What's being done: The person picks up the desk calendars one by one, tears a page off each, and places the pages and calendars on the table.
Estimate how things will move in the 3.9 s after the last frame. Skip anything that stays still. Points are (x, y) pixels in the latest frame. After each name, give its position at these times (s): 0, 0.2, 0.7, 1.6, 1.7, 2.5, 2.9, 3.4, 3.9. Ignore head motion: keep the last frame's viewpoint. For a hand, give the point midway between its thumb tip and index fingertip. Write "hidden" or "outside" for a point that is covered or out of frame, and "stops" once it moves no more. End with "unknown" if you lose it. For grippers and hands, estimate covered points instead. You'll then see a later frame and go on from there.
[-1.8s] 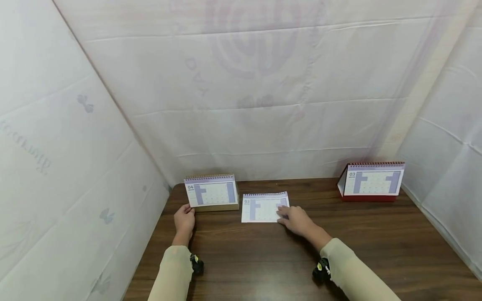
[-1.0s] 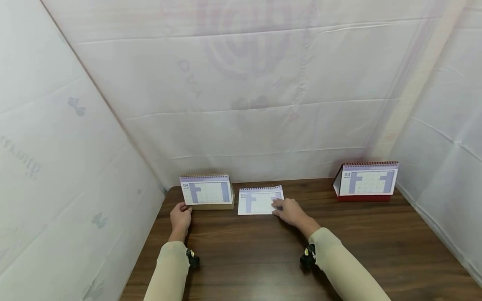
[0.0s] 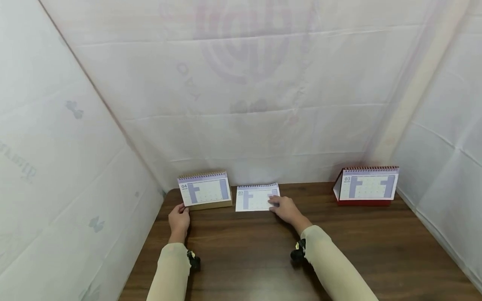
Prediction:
desk calendar with red base: (367, 186) (367, 186) (367, 186) (367, 186) (367, 186) (363, 187) (357, 191) (350, 198) (344, 203)
left hand: (178, 207) (178, 208) (175, 207) (207, 230) (207, 231) (225, 226) (281, 215) (309, 207) (311, 215)
right hand: (263, 205) (263, 206) (265, 204) (367, 205) (378, 202) (384, 204) (378, 206) (371, 211) (363, 218)

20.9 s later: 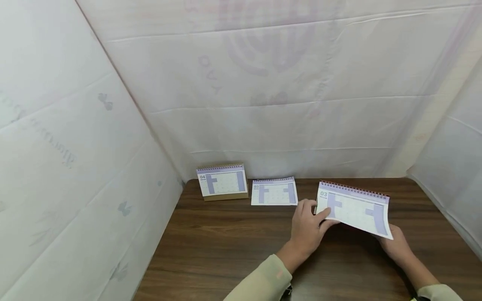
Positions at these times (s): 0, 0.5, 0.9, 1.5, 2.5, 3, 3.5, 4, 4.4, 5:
March page of red calendar: (354, 210) (354, 206) (352, 202) (351, 201) (351, 201) (351, 202) (351, 206) (351, 200) stops

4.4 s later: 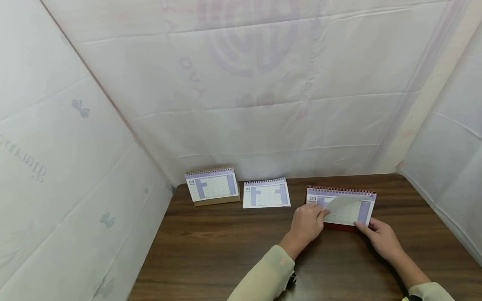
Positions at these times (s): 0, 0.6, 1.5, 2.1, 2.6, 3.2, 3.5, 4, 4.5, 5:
March page of red calendar: (341, 201) (342, 200) (342, 197) (341, 194) (341, 194) (338, 192) stops

